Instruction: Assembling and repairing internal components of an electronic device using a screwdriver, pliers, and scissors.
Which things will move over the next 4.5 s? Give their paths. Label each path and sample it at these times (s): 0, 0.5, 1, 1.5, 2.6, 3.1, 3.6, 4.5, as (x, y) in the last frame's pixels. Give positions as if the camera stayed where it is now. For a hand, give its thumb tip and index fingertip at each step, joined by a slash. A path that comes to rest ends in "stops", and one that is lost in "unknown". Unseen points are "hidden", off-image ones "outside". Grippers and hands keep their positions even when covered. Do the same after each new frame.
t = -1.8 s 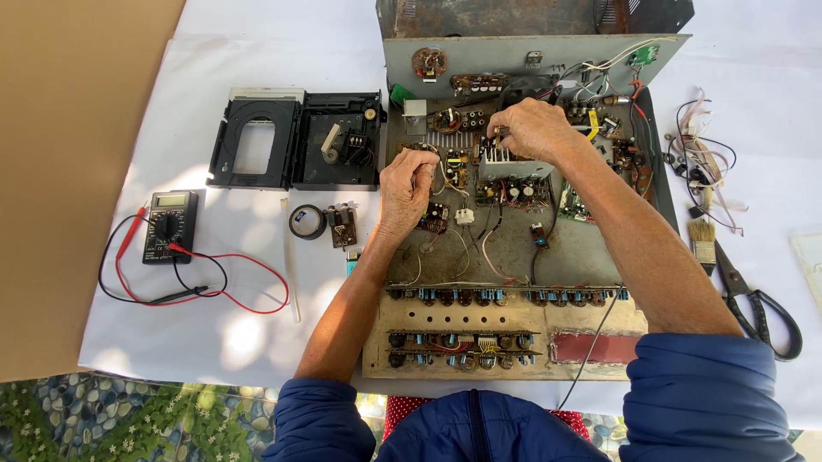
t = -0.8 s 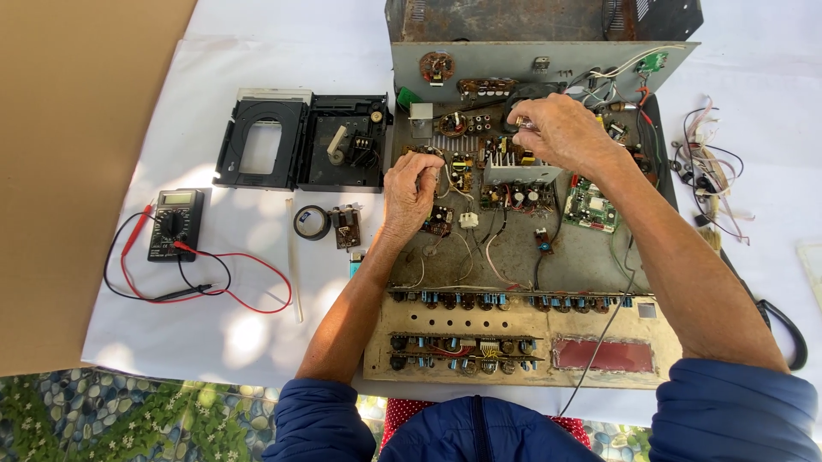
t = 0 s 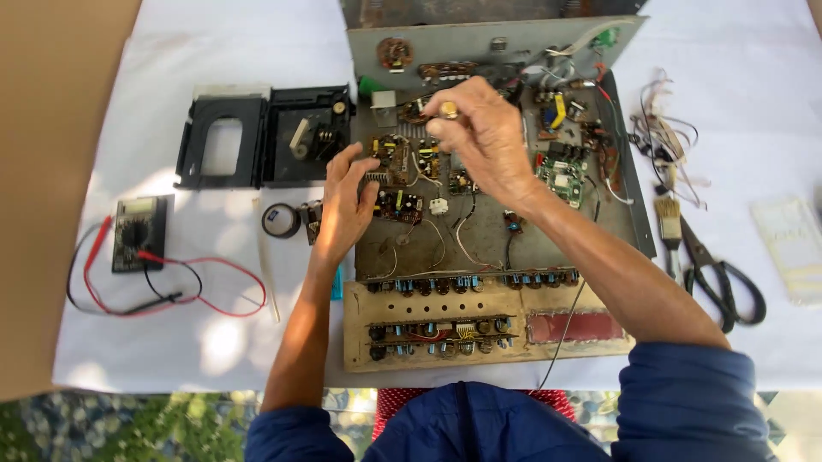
screwdriver with gold-capped clear handle: (446, 118) (419, 117) (414, 111) (390, 110) (399, 115) (410, 111) (415, 112) (406, 125)
left hand: (374, 182)/(381, 167) (371, 192)/(373, 169) (369, 194)/(374, 174) (359, 189)/(367, 181) (374, 201)/(366, 174) (367, 208)/(369, 176) stops
right hand: (430, 118)/(426, 111) (404, 118)/(403, 106) (405, 112)/(404, 107) (378, 109)/(381, 117) (390, 113)/(398, 113) (401, 111)/(410, 113) (407, 105)/(412, 111) (399, 127)/(409, 132)

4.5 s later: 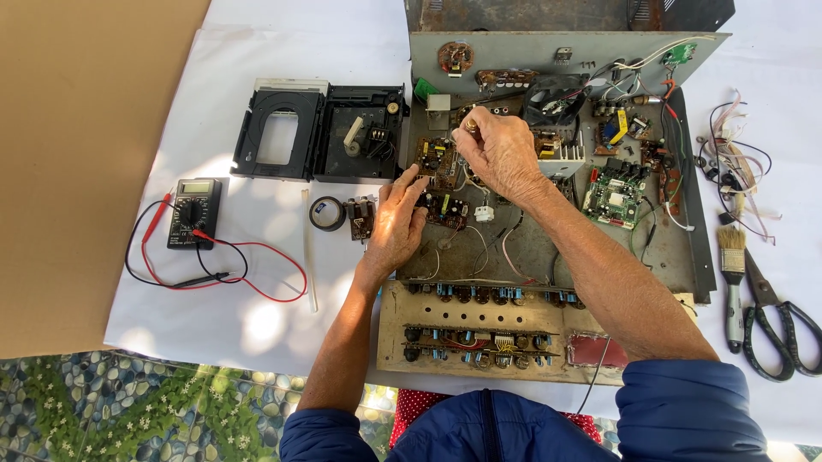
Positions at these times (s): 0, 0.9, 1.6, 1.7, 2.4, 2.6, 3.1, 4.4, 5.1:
screwdriver with gold-capped clear handle: (467, 131) (486, 116) (485, 117) (488, 118) (473, 120) (475, 116) (462, 122) stops
right hand: (459, 132)/(469, 137) (478, 110)/(482, 115) (473, 117)/(481, 113) (475, 116)/(484, 113) (462, 118)/(467, 112) (465, 111)/(468, 109) (448, 121)/(453, 115) (448, 122)/(454, 115) (444, 126)/(447, 120)

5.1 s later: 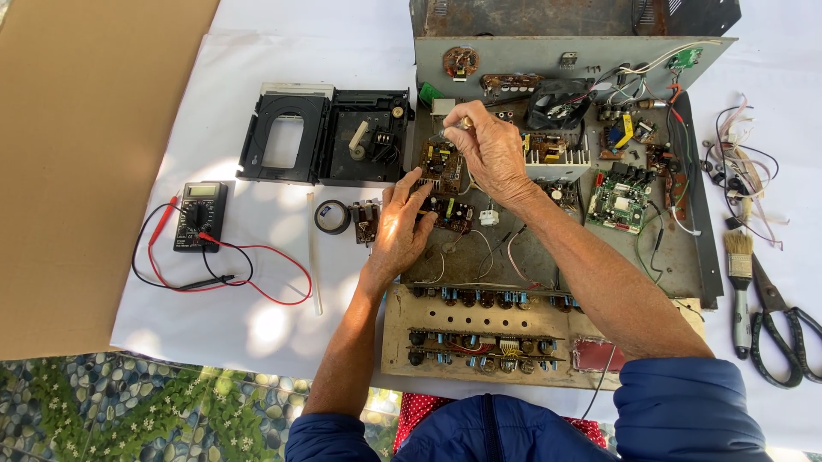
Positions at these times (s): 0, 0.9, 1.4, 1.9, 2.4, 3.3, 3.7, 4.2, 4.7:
screwdriver with gold-capped clear handle: (464, 130) (449, 144) (448, 146) (456, 139) (453, 143) (446, 156) (447, 154) (442, 160) (423, 150)
left hand: (431, 213)/(432, 185) (418, 201)/(417, 177) (423, 206)/(419, 179) (424, 210)/(419, 180) (413, 203)/(417, 181) (408, 202)/(416, 187) (410, 202)/(416, 186) (414, 204)/(417, 179) (416, 204)/(419, 179)
right hand: (448, 130)/(451, 124) (435, 146)/(439, 140) (433, 143)/(441, 141) (444, 139)/(450, 139) (440, 143)/(446, 143) (432, 155)/(434, 149) (434, 153)/(435, 145) (431, 159)/(433, 153) (416, 148)/(416, 128)

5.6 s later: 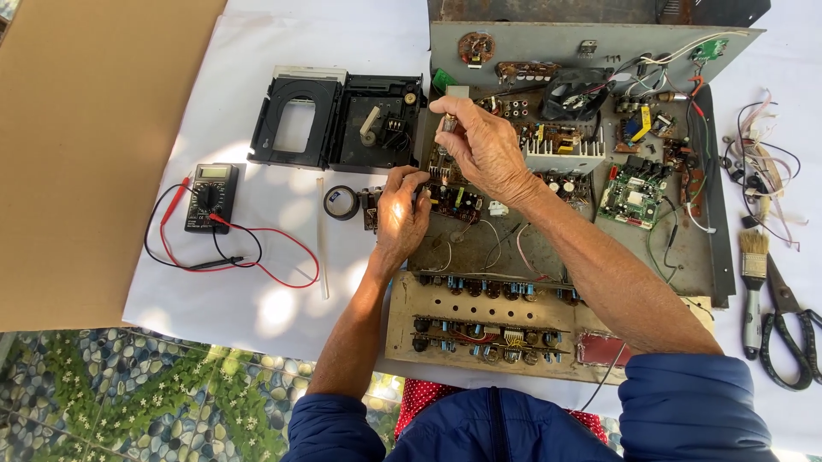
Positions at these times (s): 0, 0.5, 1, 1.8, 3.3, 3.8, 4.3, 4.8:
screwdriver with gold-capped clear handle: (444, 133) (446, 130) (430, 145) (444, 132) (447, 131) (443, 134) (443, 136) (448, 130)
right hand: (441, 134)/(440, 108) (440, 131)/(437, 103) (427, 147)/(423, 120) (438, 132)/(441, 107) (439, 133)/(443, 107) (436, 135)/(439, 109) (436, 139)/(439, 114) (441, 132)/(444, 109)

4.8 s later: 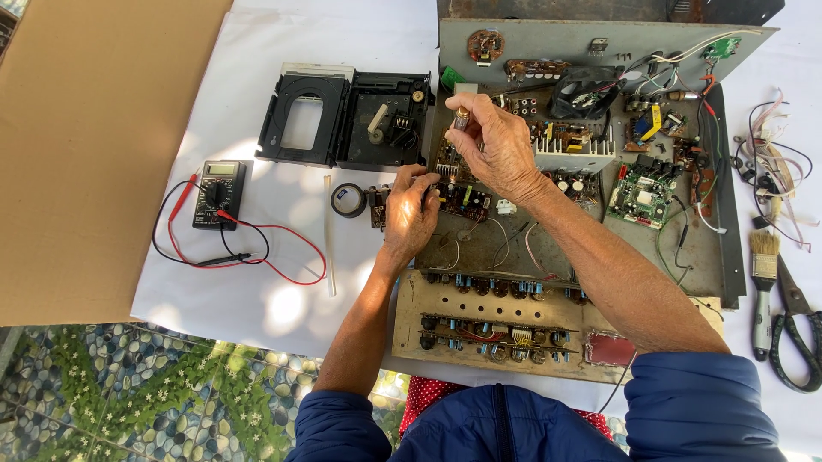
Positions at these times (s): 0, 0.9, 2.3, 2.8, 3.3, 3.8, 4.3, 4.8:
screwdriver with gold-capped clear handle: (459, 127) (461, 126) (470, 119) (462, 131) (453, 137) (453, 145) (465, 137) (474, 128)
right hand: (451, 130)/(455, 106) (454, 127)/(457, 102) (462, 119)/(463, 94) (456, 136)/(456, 112) (443, 141)/(443, 114) (447, 148)/(445, 127) (461, 138)/(453, 122) (470, 132)/(468, 113)

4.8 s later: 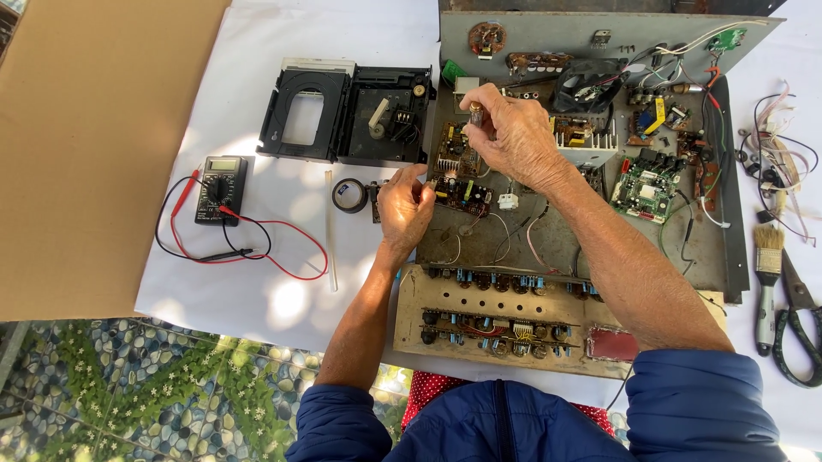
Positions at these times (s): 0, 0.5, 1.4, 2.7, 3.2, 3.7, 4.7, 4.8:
screwdriver with gold-capped clear handle: (475, 122) (481, 123) (509, 144) (533, 164) (525, 167) (521, 169) (543, 164) (548, 156)
right hand: (471, 126)/(469, 107) (478, 131)/(476, 113) (497, 153)/(505, 143) (525, 174)/(530, 161) (520, 176)/(525, 165) (515, 179)/(522, 167) (532, 173)/(541, 161) (536, 161)/(546, 151)

